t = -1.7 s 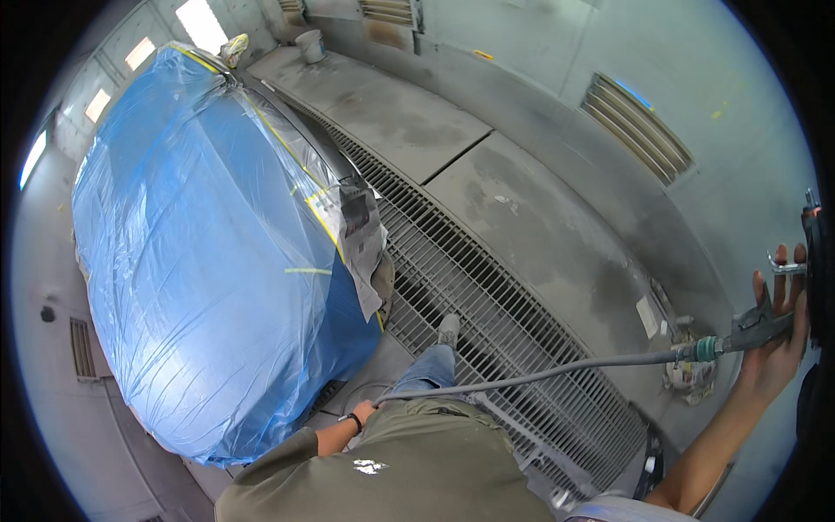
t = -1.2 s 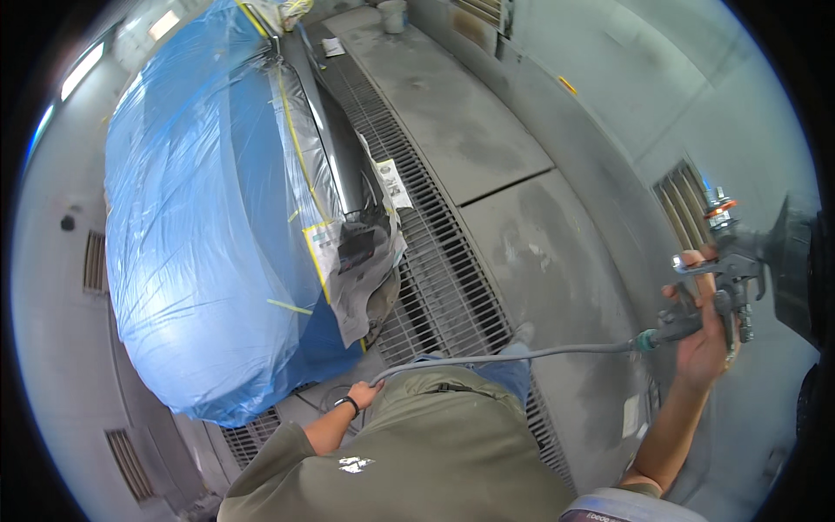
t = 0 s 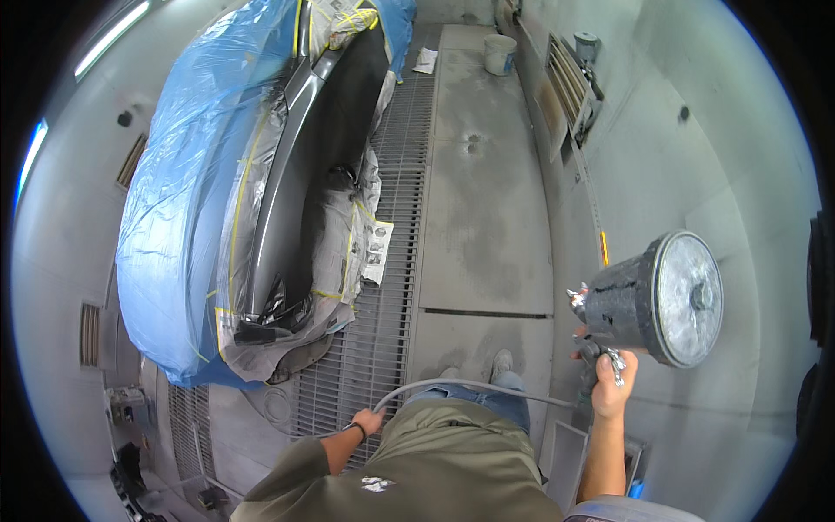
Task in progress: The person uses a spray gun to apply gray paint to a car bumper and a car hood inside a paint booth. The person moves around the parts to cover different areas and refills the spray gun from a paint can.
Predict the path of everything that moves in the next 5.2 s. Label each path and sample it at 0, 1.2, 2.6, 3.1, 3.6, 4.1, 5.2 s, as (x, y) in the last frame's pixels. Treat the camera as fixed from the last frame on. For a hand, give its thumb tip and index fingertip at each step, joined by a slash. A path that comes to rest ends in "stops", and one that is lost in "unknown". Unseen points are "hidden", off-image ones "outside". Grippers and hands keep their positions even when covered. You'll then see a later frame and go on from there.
spray gun with gray paint cup: (629, 311) (589, 174) (479, 186) (466, 268) (473, 277) (482, 279) (409, 321)
gray air hose: (463, 382) (456, 327) (441, 315) (396, 351) (371, 340) (368, 329) (302, 312)
left hand: (387, 413)/(375, 421) (420, 432)/(424, 446) (408, 381)/(405, 392) (391, 380)/(383, 388) (392, 378)/(384, 381) (397, 382)/(389, 383) unknown
right hand: (604, 356)/(590, 339) (575, 217)/(558, 205) (481, 225)/(479, 228) (504, 277)/(496, 249) (517, 288)/(508, 256) (526, 289)/(514, 259) (454, 324)/(444, 287)

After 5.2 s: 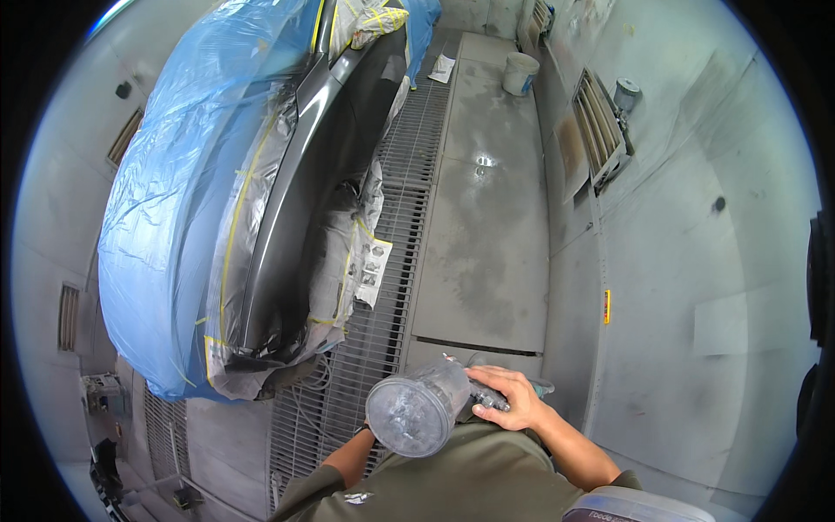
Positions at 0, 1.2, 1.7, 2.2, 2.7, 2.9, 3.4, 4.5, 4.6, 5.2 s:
spray gun with gray paint cup: (431, 402) (551, 176) (523, 119) (468, 75) (450, 90) (449, 89) (465, 92) (487, 88) (487, 88) (491, 98)
gray air hose: (316, 385) (481, 238) (474, 193) (476, 169) (477, 168) (477, 167) (483, 173) (486, 168) (486, 168) (478, 179)
right hand: (477, 409)/(469, 371) (557, 200)/(551, 191) (529, 137)/(524, 133) (491, 80)/(479, 91) (479, 91)/(468, 101) (479, 92)/(467, 98) (492, 97)/(480, 106) (510, 93)/(497, 104) (510, 93)/(497, 104) (511, 105)/(500, 113)

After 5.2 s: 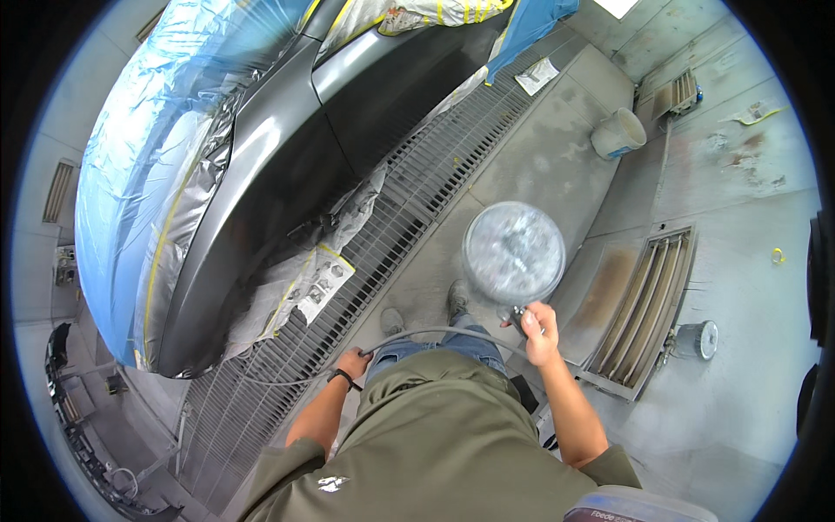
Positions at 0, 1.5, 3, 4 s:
spray gun with gray paint cup: (513, 269) (472, 220) (396, 187) (427, 159)
gray air hose: (437, 329) (412, 306) (391, 272) (399, 254)
left hand: (373, 353)/(360, 358) (352, 340)/(343, 347) (365, 308)/(358, 305) (366, 300)/(358, 300)
right hand: (523, 315)/(508, 299) (480, 245)/(461, 249) (407, 204)/(397, 204) (430, 181)/(422, 175)

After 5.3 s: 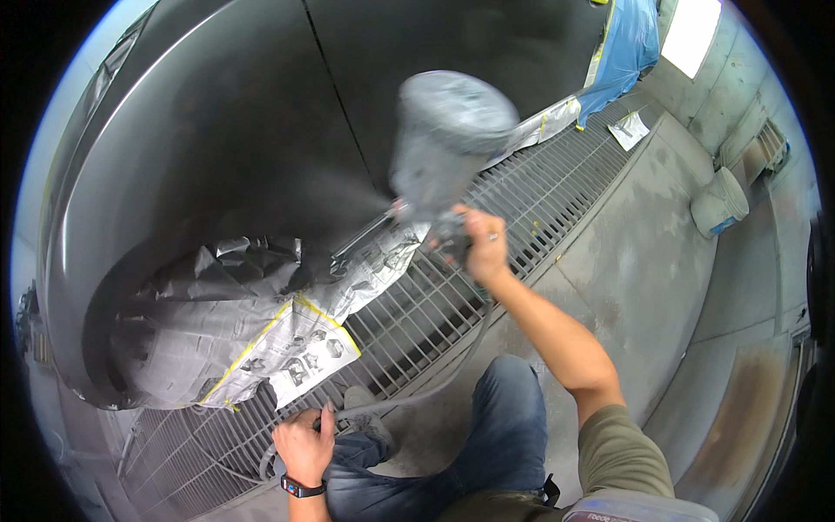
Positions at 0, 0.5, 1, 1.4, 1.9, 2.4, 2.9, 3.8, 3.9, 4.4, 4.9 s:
spray gun with gray paint cup: (440, 166) (317, 203) (535, 100) (191, 208) (497, 27) (319, 3) outside hidden hidden hidden hidden
gray air hose: (437, 388) (427, 402) (433, 372) (416, 397) (433, 381) (446, 376) (460, 380) (491, 362) (478, 351) (469, 310) (367, 300)
left hand: (328, 408)/(319, 422) (325, 404)/(317, 421) (318, 403)/(313, 423) (326, 395)/(318, 413) (320, 397)/(314, 416) (325, 392)/(320, 412) (327, 385)/(322, 406) (318, 390)/(319, 409) (319, 389)/(321, 408) (311, 404)/(314, 398) (304, 405)/(308, 396)
right hand: (467, 212)/(443, 206) (381, 266)/(366, 249) (541, 151)/(518, 142) (285, 239)/(271, 238) (512, 87)/(491, 85) (391, 22)/(340, 56) outside unknown

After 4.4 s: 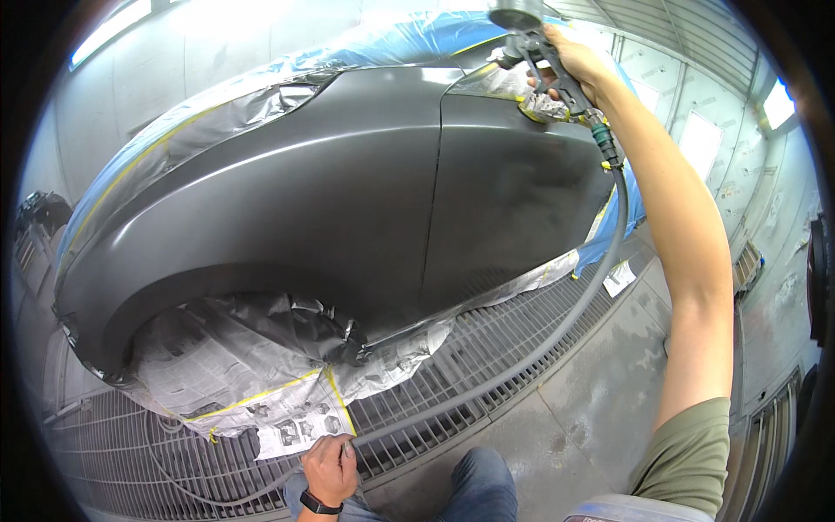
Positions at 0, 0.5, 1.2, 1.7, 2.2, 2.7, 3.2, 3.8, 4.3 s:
spray gun with gray paint cup: (528, 39) outside (476, 2) (275, 39) (547, 119) (481, 344) (439, 407) (421, 405) (432, 397)
gray air hose: (522, 365) (496, 345) (525, 345) (508, 348) (481, 439) (431, 485) (409, 502) (422, 498) (418, 494)
left hand: (348, 446)/(349, 443) (341, 445)/(345, 440) (347, 449)/(349, 437) (346, 446)/(352, 448) (353, 440)/(351, 451) (352, 454)/(344, 467) (353, 465)/(339, 467) (360, 474)/(343, 464) (359, 478)/(341, 469)
right hand: (544, 24)/(528, 40) outside outside/(497, 25) outside/(235, 29) (587, 164)/(548, 172) (494, 386)/(469, 389) (443, 446)/(439, 433) (441, 445)/(435, 432) (444, 433)/(437, 425)

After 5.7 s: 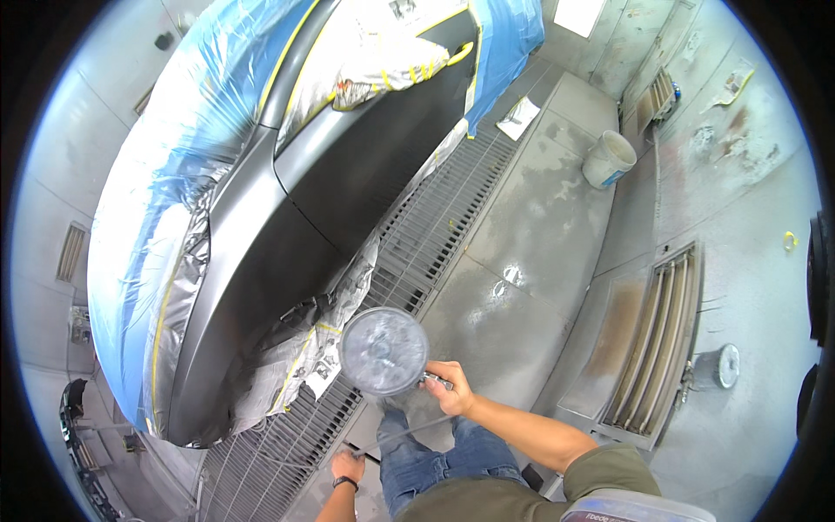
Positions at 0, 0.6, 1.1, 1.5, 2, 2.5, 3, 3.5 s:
spray gun with gray paint cup: (390, 356) (434, 442) (320, 516) outside outside hidden hidden hidden
gray air hose: (404, 432) (403, 481) outside outside outside outside outside outside
left hand: (364, 457)/(354, 459) (359, 478)/(352, 476) (361, 512)/(354, 506) outside outside unknown
right hand: (426, 382)/(413, 361) (437, 485)/(430, 472) outside outside outside outside outside outside

